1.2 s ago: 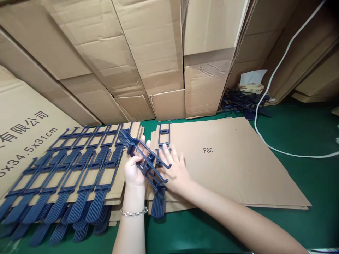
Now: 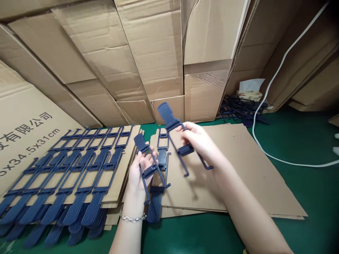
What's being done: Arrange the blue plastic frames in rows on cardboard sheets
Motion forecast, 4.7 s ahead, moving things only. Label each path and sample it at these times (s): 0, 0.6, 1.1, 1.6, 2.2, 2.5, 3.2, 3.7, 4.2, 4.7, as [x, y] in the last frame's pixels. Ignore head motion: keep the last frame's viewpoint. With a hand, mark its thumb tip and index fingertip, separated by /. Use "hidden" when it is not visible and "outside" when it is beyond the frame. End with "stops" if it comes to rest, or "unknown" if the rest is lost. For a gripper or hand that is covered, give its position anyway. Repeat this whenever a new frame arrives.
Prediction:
blue plastic frame: [180, 139] [205, 169] [198, 162] [184, 158] [176, 147] [175, 147] [172, 149] stops
blue plastic frame: [148, 164] [147, 164] [144, 164] [142, 163] [143, 165] [143, 166] [158, 190] [169, 156] [167, 172] [169, 171]
left hand: [143, 152]/[148, 144] [142, 152]/[145, 145] [141, 155]/[139, 144] [140, 156]/[139, 145] [139, 155]/[140, 144] [139, 155]/[141, 145] [164, 163]/[182, 176] [153, 156]/[175, 160] [164, 159]/[172, 164] [163, 160]/[174, 174]
right hand: [181, 136]/[177, 133] [218, 164]/[208, 164] [188, 174]/[188, 165] [182, 171]/[180, 159] [172, 157]/[172, 147] [170, 156]/[172, 146] [178, 165]/[160, 150] [185, 179]/[181, 184] [170, 189]/[172, 185] [168, 190]/[168, 159]

